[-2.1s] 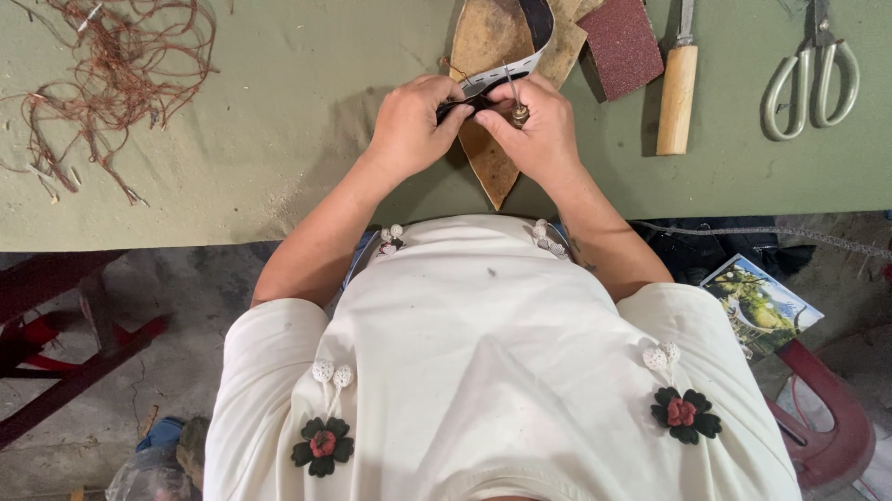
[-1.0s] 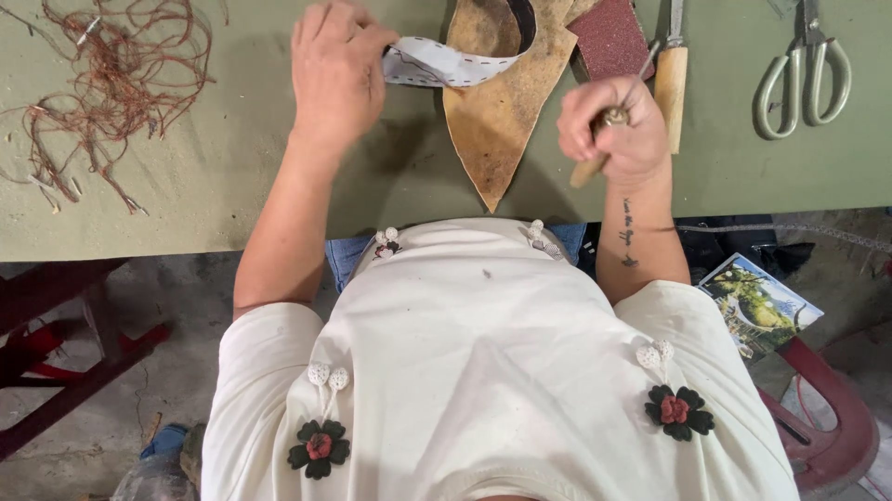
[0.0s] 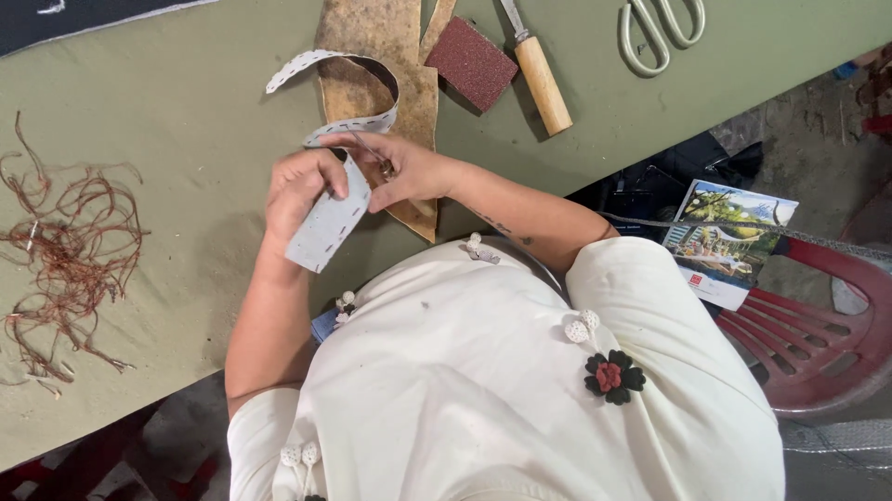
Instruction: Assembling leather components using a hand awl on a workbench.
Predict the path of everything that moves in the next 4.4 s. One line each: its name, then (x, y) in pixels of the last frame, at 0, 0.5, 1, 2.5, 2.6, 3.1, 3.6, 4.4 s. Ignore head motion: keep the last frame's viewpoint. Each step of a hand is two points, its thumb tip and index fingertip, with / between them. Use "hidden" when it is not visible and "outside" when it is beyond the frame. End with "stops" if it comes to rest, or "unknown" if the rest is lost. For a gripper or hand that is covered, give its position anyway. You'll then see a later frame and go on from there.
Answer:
black and white stitched leather strip: (365, 125) (385, 97) (373, 97) (377, 106) (377, 105) (380, 124) (381, 123) (391, 124)
wooden-handled awl: (383, 166) (417, 61) (411, 79) (359, 167) stops
left hand: (320, 173)/(349, 190) (343, 178)/(335, 130) (284, 131)/(288, 131) (295, 149)/(303, 133) (295, 150)/(303, 133) (302, 144)/(302, 147) (300, 140)/(305, 145) (327, 168)/(341, 143)
right hand: (364, 210)/(318, 140) (382, 57)/(380, 56) (413, 94)/(399, 50) (367, 173)/(339, 149) (367, 173)/(339, 149) (367, 178)/(339, 153) (360, 179)/(333, 156) (361, 184)/(347, 157)

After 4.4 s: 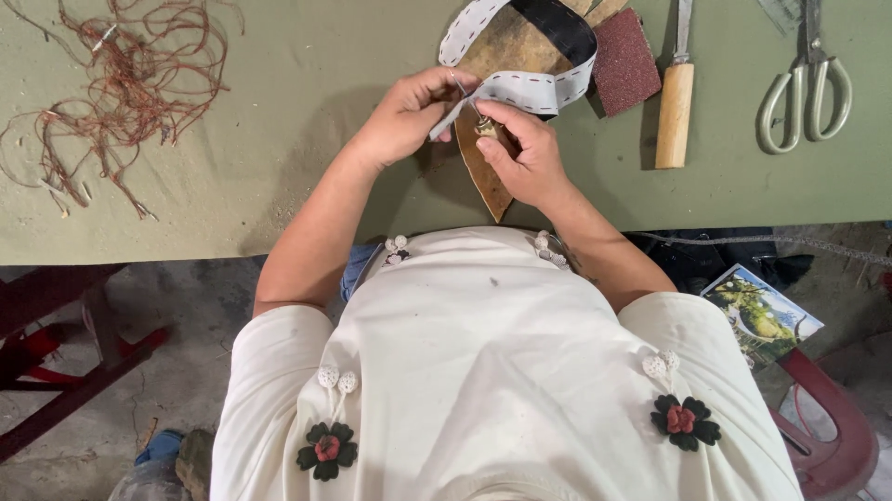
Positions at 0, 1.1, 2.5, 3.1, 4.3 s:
black and white stitched leather strip: (541, 92) (536, 87) (534, 97) (535, 98) (491, 70)
wooden-handled awl: (485, 125) (483, 110) (479, 125) (475, 127) (569, 80)
left hand: (451, 106)/(478, 88) (472, 101)/(439, 44) (443, 63)/(444, 53) (427, 57)/(429, 65) (404, 50)/(404, 50)
right hand: (482, 138)/(480, 105) (475, 120)/(475, 84) (476, 138)/(472, 104) (470, 142)/(463, 110) (563, 93)/(568, 50)

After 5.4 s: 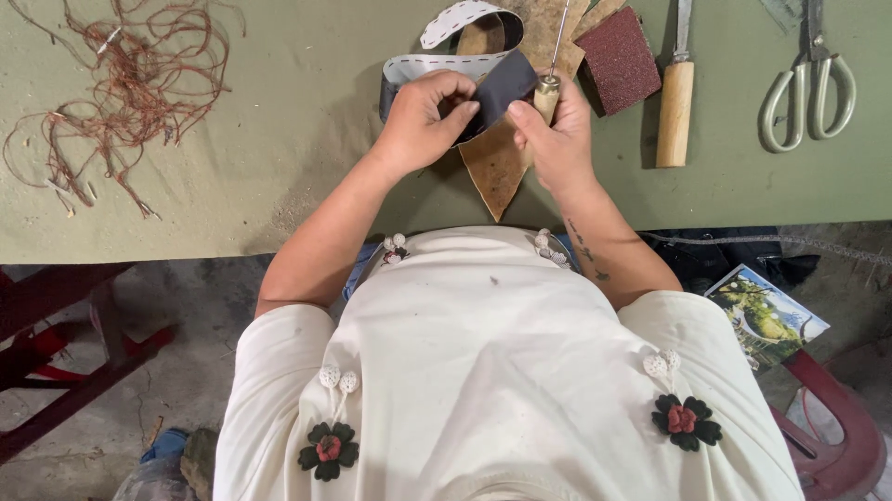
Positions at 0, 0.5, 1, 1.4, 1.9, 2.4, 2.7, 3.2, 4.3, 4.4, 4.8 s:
black and white stitched leather strip: (411, 70) (434, 67) (426, 71) (426, 68) (412, 66) (429, 72) (430, 72) (426, 66) (406, 73) (409, 76) (427, 68)
wooden-handled awl: (548, 88) (511, 131) (499, 138) (498, 136) (496, 138) (495, 132) (491, 136) (492, 137) (487, 131) (494, 126) (498, 135)
left hand: (471, 104)/(470, 105) (441, 86)/(455, 82) (435, 81)/(452, 60) (438, 83)/(456, 65) (443, 88)/(464, 65) (439, 83)/(455, 68) (436, 85)/(459, 68) (436, 85)/(457, 63) (465, 82)/(474, 68) (462, 86)/(466, 54) (432, 82)/(450, 91)
right hand: (513, 102)/(527, 78) (510, 143)/(507, 96) (497, 151)/(487, 116) (496, 150)/(485, 115) (494, 151)/(487, 116) (495, 146)/(486, 113) (492, 150)/(483, 117) (491, 151)/(482, 118) (485, 143)/(481, 108) (492, 139)/(488, 102) (490, 149)/(494, 119)

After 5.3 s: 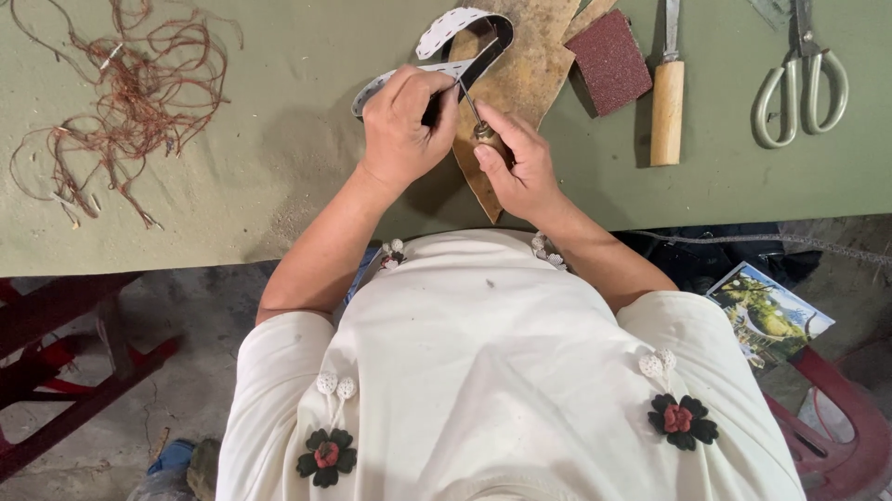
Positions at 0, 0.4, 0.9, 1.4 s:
black and white stitched leather strip: (397, 74) (405, 72) (418, 81) (421, 78)
left hand: (446, 83)/(450, 88) (446, 89)/(455, 97) (464, 107)/(479, 115) (470, 114)/(480, 102)
right hand: (479, 148)/(482, 107) (482, 146)/(483, 103) (492, 143)/(491, 118) (489, 147)/(482, 126)

